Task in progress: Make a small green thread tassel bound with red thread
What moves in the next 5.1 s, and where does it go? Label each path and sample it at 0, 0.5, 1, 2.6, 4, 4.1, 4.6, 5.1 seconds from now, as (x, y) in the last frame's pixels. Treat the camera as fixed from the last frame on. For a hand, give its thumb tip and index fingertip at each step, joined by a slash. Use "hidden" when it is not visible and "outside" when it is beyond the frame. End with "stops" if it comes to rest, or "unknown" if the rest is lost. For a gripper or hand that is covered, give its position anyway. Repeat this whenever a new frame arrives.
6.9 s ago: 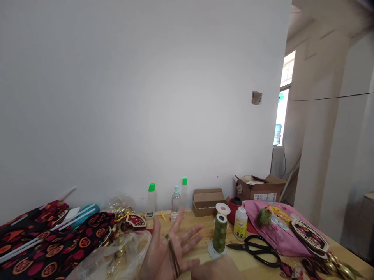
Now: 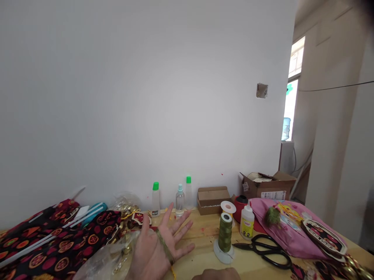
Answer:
green thread bundle: (165, 247) (170, 250) (169, 245) (187, 240) (181, 238) (181, 222) (182, 199) (181, 196)
left hand: (147, 212)/(174, 202) (159, 202)/(192, 195) (164, 205)/(183, 201) unknown

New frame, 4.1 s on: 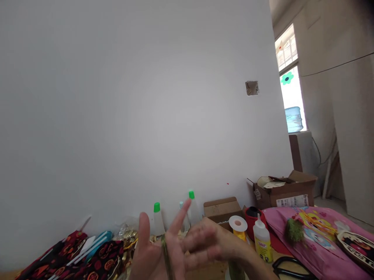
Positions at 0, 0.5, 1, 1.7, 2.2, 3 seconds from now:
green thread bundle: (167, 259) (170, 227) (170, 223) (167, 224) (168, 228) (168, 223)
left hand: (151, 212)/(193, 204) (142, 202)/(173, 182) (142, 204)/(168, 183) (150, 200)/(172, 187) (153, 200)/(180, 191) (150, 196)/(180, 191)
right hand: (191, 248)/(185, 258) (183, 234)/(187, 232) (186, 229)/(184, 231) (184, 235)/(181, 238) (187, 245)/(175, 226) (186, 240)/(189, 233)

